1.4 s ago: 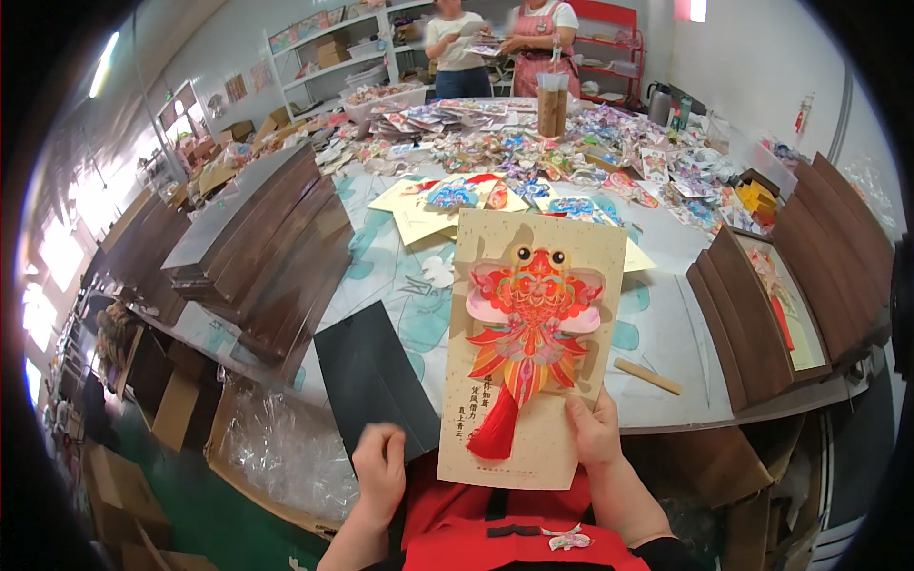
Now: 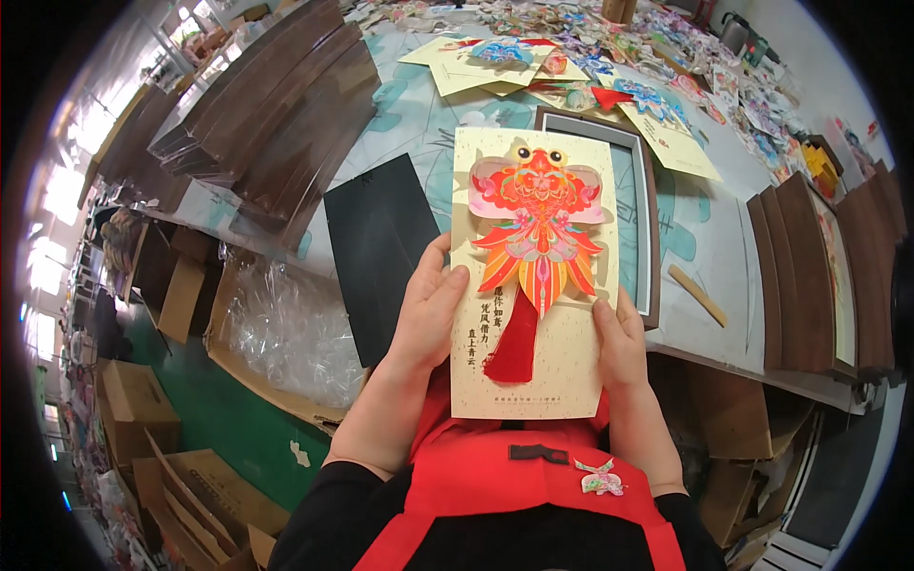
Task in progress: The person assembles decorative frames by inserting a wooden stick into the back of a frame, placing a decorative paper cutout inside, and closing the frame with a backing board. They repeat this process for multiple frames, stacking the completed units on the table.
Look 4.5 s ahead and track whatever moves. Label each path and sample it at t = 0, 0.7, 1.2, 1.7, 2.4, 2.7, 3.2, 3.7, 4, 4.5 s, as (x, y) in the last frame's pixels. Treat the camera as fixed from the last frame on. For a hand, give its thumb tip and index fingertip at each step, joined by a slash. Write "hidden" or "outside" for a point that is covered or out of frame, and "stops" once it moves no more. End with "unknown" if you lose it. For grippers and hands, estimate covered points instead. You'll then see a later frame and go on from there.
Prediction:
cream card with red goldfish cutout: (531, 274) (524, 240) (388, 202) (372, 198) (638, 238) (656, 233) (607, 222) (602, 210) (594, 209) (591, 207)
left hand: (466, 265)/(468, 231) (368, 250)/(322, 209) (468, 382)/(318, 234) (338, 314)/(309, 250) (352, 286)/(342, 261) (340, 298)/(333, 276) (340, 300)/(334, 279) (342, 300)/(337, 280) (344, 299)/(338, 279) (341, 312)/(329, 294)
right hand: (599, 298)/(588, 273) (577, 311)/(576, 279) (484, 318)/(473, 264) (534, 264)/(547, 199) (709, 253)/(699, 237) (701, 231)/(690, 215) (661, 217)/(652, 214) (652, 202)/(646, 198) (649, 201)/(643, 198) (627, 224)/(641, 194)

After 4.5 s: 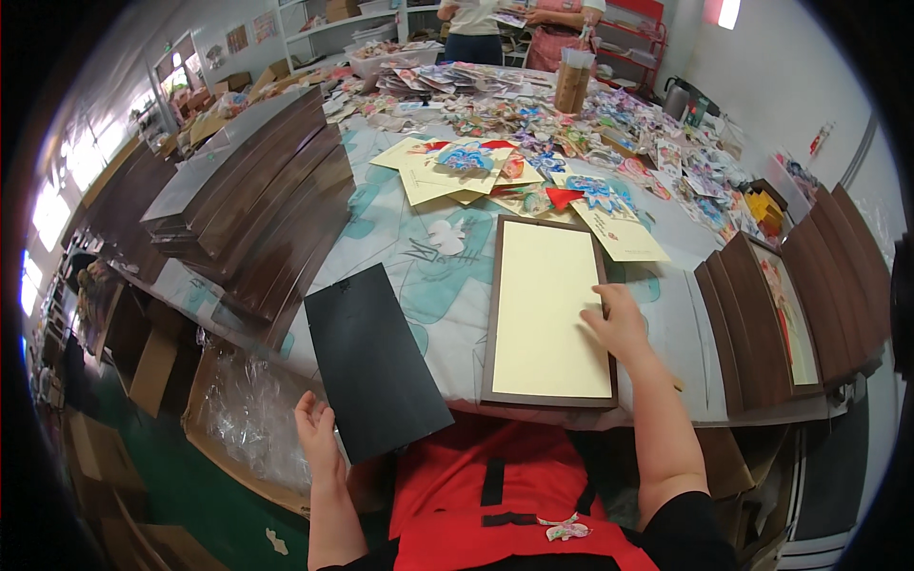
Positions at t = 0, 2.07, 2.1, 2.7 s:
black backing board: (376, 360) (550, 311) (548, 313) (540, 318)
left hand: (326, 411)/(313, 393) (502, 378)/(489, 334) (506, 381)/(491, 334) (504, 390)/(496, 350)
right hand: (584, 318)/(595, 288) (594, 348)/(602, 323) (592, 348)/(601, 321) (576, 394)/(581, 352)

